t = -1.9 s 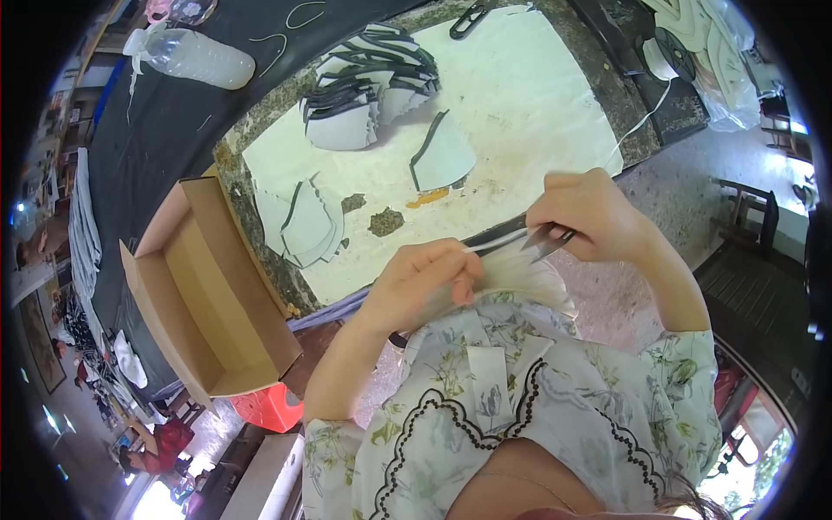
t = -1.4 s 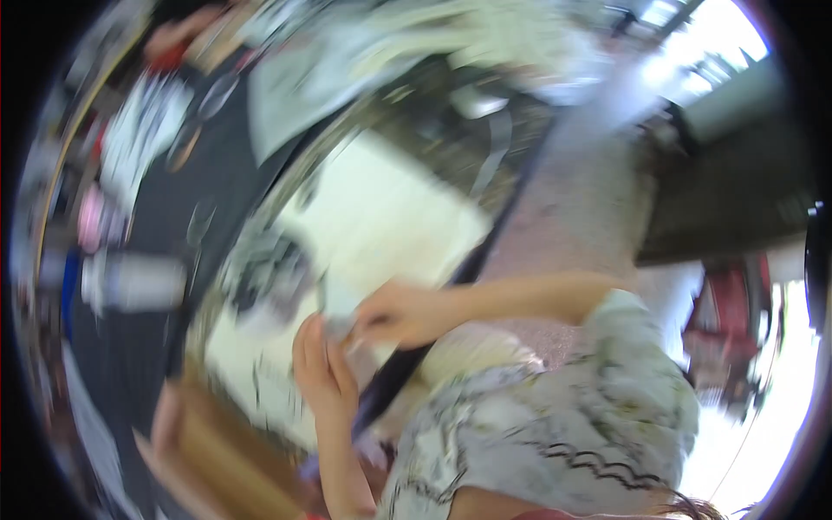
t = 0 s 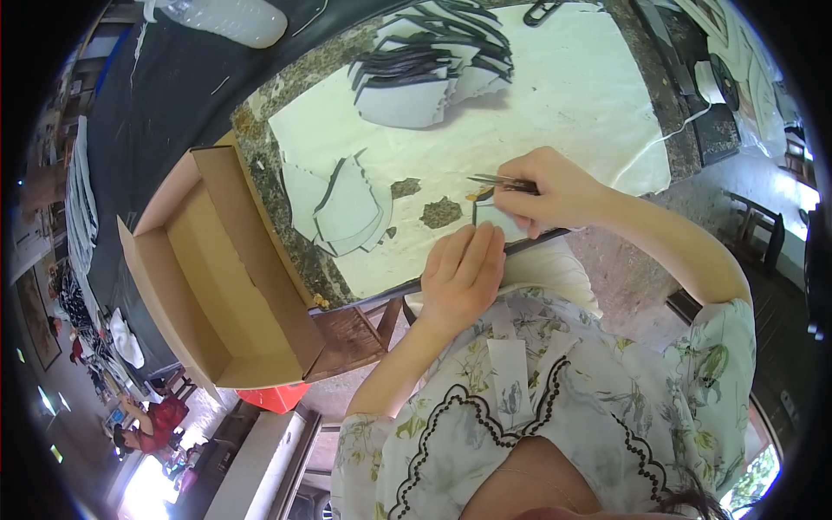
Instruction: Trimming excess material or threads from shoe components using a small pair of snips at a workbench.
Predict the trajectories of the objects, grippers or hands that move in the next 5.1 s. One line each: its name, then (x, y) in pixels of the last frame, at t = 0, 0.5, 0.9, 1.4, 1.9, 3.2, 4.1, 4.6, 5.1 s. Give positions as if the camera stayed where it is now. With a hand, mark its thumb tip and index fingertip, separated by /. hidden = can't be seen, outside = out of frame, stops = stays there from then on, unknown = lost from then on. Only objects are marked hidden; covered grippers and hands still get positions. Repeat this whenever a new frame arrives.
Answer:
small black thread snips: (507, 183) (501, 191) (517, 187) (508, 174) (505, 170) (584, 101) (549, 171) (576, 148) (493, 234)
grey shoe piece with black edge: (497, 218) (499, 225) (504, 221) (506, 217) (509, 211) (506, 189) (510, 202) (506, 208) (348, 198)
thin white tape: (637, 156) (637, 157) (642, 150) (644, 140) (643, 138) (552, 143) (616, 156) (661, 139) (635, 129)
left hand: (495, 253)/(498, 231) (492, 247)/(487, 224) (485, 241)/(482, 209) (480, 245)/(486, 202) (486, 241)/(495, 194) (497, 224)/(512, 170) (484, 239)/(501, 191) (498, 245)/(498, 207) (354, 200)/(330, 173)
right hand: (499, 202)/(515, 214) (498, 200)/(514, 214) (516, 196)/(528, 199) (516, 182)/(527, 181) (515, 171)/(526, 170) (574, 133)/(582, 115) (547, 174)/(559, 169) (567, 149)/(574, 114) (513, 222)/(500, 212)

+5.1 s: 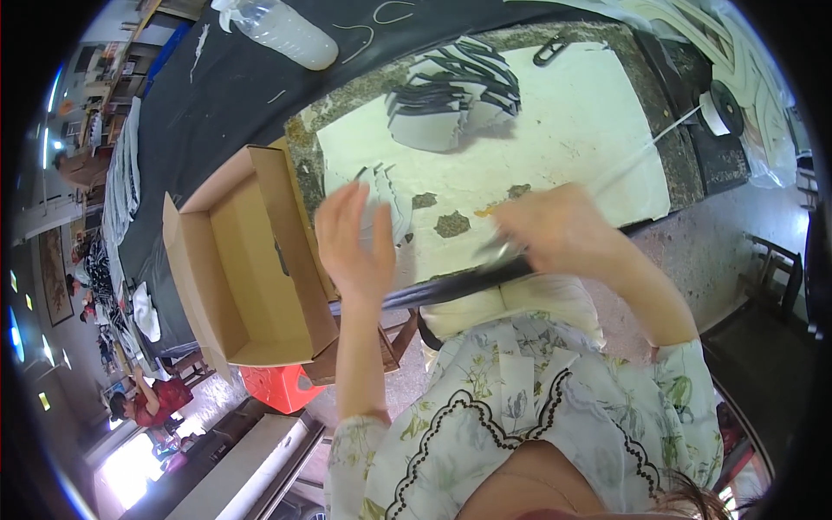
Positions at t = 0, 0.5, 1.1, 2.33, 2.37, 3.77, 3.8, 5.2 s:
small black thread snips: (502, 248) (537, 215) (554, 140) (549, 207) (547, 208) (549, 204) (549, 204) (570, 176)
grey shoe piece with black edge: (380, 208) (354, 206) stops
grey shoe piece with black edge: hidden (434, 144) (473, 166) (523, 233) (522, 234) (539, 238) (539, 238) (554, 224)
thin white tape: (632, 156) (639, 205) (642, 210) (673, 205) stops
left hand: (385, 208)/(366, 182) (429, 153)/(409, 166) (467, 176)/(447, 183) (522, 274)/(530, 246) (522, 274)/(529, 246) (515, 257)/(523, 216) (515, 257)/(523, 216) (524, 251)/(547, 206)
right hand: (521, 240)/(509, 229) (506, 218)/(503, 229) (537, 146)/(527, 153) (538, 218)/(548, 230) (538, 217)/(547, 229) (547, 210)/(557, 210) (548, 209)/(557, 208) (568, 193)/(578, 202)

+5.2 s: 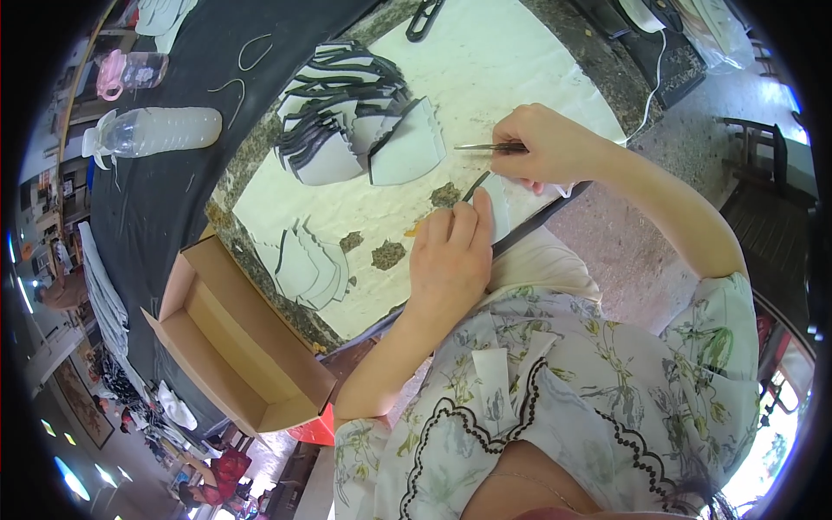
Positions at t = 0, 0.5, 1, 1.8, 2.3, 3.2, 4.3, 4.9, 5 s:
small black thread snips: (497, 147) (494, 154) (535, 190) (514, 164) (522, 148) (597, 122) (578, 120) (546, 136) (534, 138)
grey shoe piece with black edge: (497, 205) (500, 207) (491, 209) (496, 199) (493, 200) (314, 260) stops
grey shoe piece with black edge: (408, 147) (408, 147) (408, 147) (408, 147) (408, 147) (408, 147) (408, 147) (408, 146) (440, 175)
thin white tape: (630, 136) (628, 142) (588, 157) (602, 149) (632, 157) (532, 140) (631, 96) (617, 118) (621, 107)
left hand: (476, 243)/(482, 191) (481, 234)/(497, 175) (477, 234)/(481, 179) (494, 240)/(481, 192) (497, 240)/(481, 191) (330, 341)/(297, 309) (427, 466)/(441, 482) (440, 201)/(429, 164) (461, 233)/(443, 192)
right hand: (501, 167)/(516, 172) (510, 161)/(517, 154) (532, 195)/(548, 188) (509, 169)/(525, 163) (510, 162)/(523, 144) (574, 97)/(535, 108) (535, 132)/(528, 147) (519, 154)/(515, 167) (504, 159)/(495, 163)

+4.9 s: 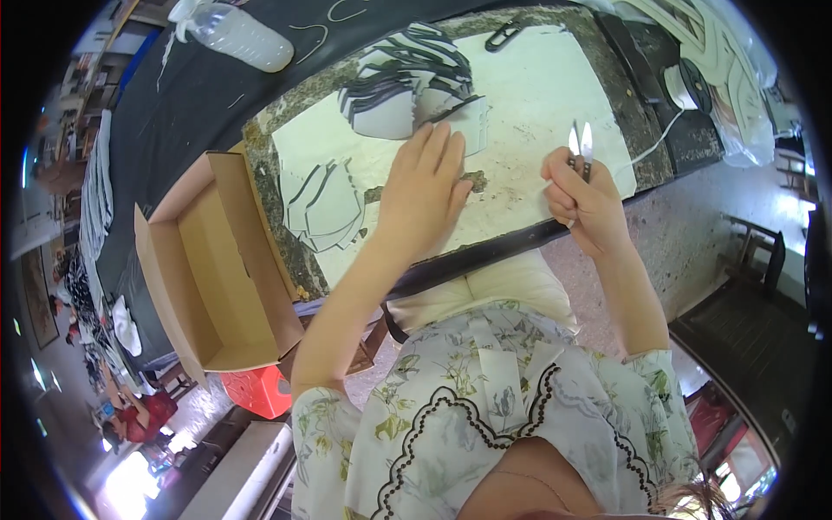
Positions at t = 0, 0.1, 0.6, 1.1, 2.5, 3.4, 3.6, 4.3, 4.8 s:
small black thread snips: (580, 153) (569, 154) (506, 201) (485, 188) (488, 181) (500, 152) (505, 147) (582, 118) (522, 172)
grey shoe piece with black edge: (462, 127) (477, 163) (468, 205) (462, 210) (481, 220) (494, 207) stops
thin white tape: (640, 157) (645, 150) (627, 164) (609, 154) (605, 152) (615, 143) (621, 142) (546, 160) (589, 155)
left hand: (472, 183)/(476, 146) (478, 220)/(477, 176) (442, 202)/(441, 216) (439, 214)/(437, 224) (452, 244)/(458, 206) (464, 237)/(477, 190) (465, 235)/(480, 187) (461, 226)/(477, 180) (456, 236)/(468, 198)
right hand: (554, 161)/(547, 171) (540, 162)/(530, 165) (491, 214)/(477, 204) (473, 217)/(477, 220) (486, 196)/(496, 201) (503, 171)/(514, 174) (507, 168)/(520, 173) (566, 137)/(578, 129) (518, 175)/(532, 173)

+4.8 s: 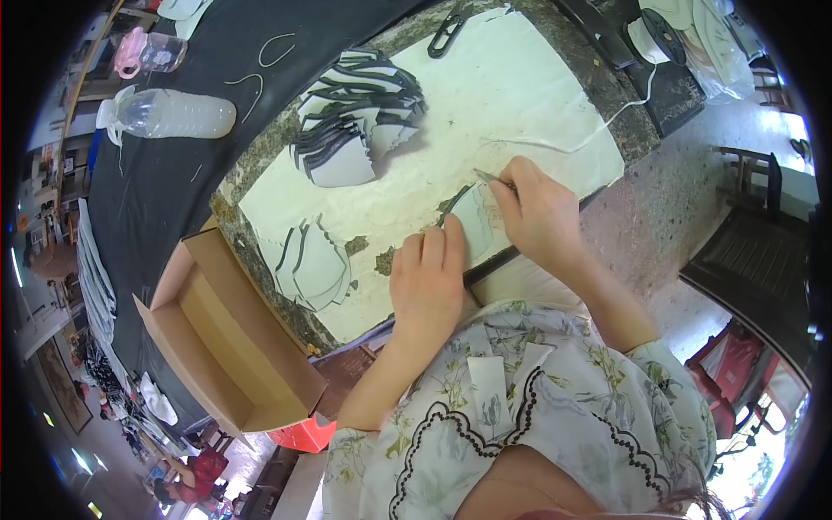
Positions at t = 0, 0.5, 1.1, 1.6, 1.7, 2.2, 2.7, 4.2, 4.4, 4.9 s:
small black thread snips: (498, 182) (513, 259) (565, 208) (492, 139) (468, 178) (468, 191) (468, 204) (463, 183) (461, 173) (464, 170)
grey shoe piece with black edge: (474, 222) (420, 255) (298, 252) stops
grey shoe piece with black edge: hidden (464, 230) (464, 230) (464, 230) (464, 230) (464, 230) (465, 244) (485, 228) stops
thin white tape: (567, 151) (567, 151) (567, 151) (603, 108) (613, 119) (606, 138) (597, 141) (604, 127) stops
left hand: (446, 263)/(448, 224) (450, 255)/(444, 232) (310, 285)/(303, 273) (414, 320)/(408, 297) outside outside (464, 268)/(459, 250) (466, 255)/(465, 221) (465, 255)/(463, 223) (467, 252)/(461, 208)
right hand: (495, 187)/(509, 181) (515, 259)/(492, 235) (545, 207)/(527, 172) (466, 171)/(475, 171) (443, 207)/(461, 210) (464, 212)/(467, 210) (465, 225)/(479, 232) (471, 187)/(479, 180) (479, 190)/(489, 188) (479, 178)/(484, 170)

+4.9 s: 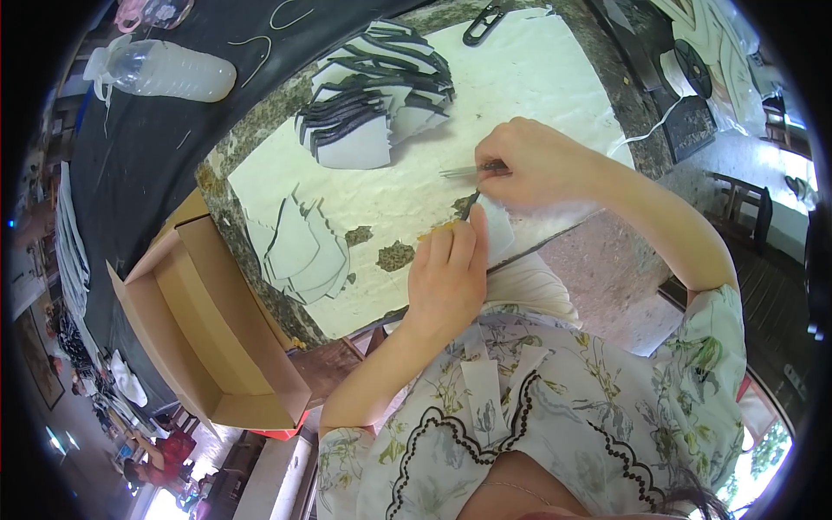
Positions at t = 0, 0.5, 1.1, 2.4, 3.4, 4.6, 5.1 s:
small black thread snips: (478, 169) (490, 157) (513, 174) (465, 177) (505, 214) (506, 192) (501, 189)
grey shoe piece with black edge: (494, 230) (498, 226) (498, 220) (282, 249) stops
grey shoe piece with black edge: hidden hidden hidden (300, 163) (484, 241) (504, 237) (505, 233)
thin white tape: (624, 143) (627, 135) (633, 134) (642, 199) (641, 164) stops
left hand: (471, 255)/(472, 209) (475, 245)/(485, 187) (468, 254)/(481, 201) (288, 168)/(272, 149) (482, 281)/(484, 256) (483, 261)/(477, 227) (482, 265)/(482, 224)
right hand: (494, 180)/(499, 172) (507, 172)/(515, 166) (513, 186)/(528, 178) (438, 196)/(437, 203) (491, 228)/(500, 237) (509, 217)/(517, 210) (511, 201)/(516, 197)

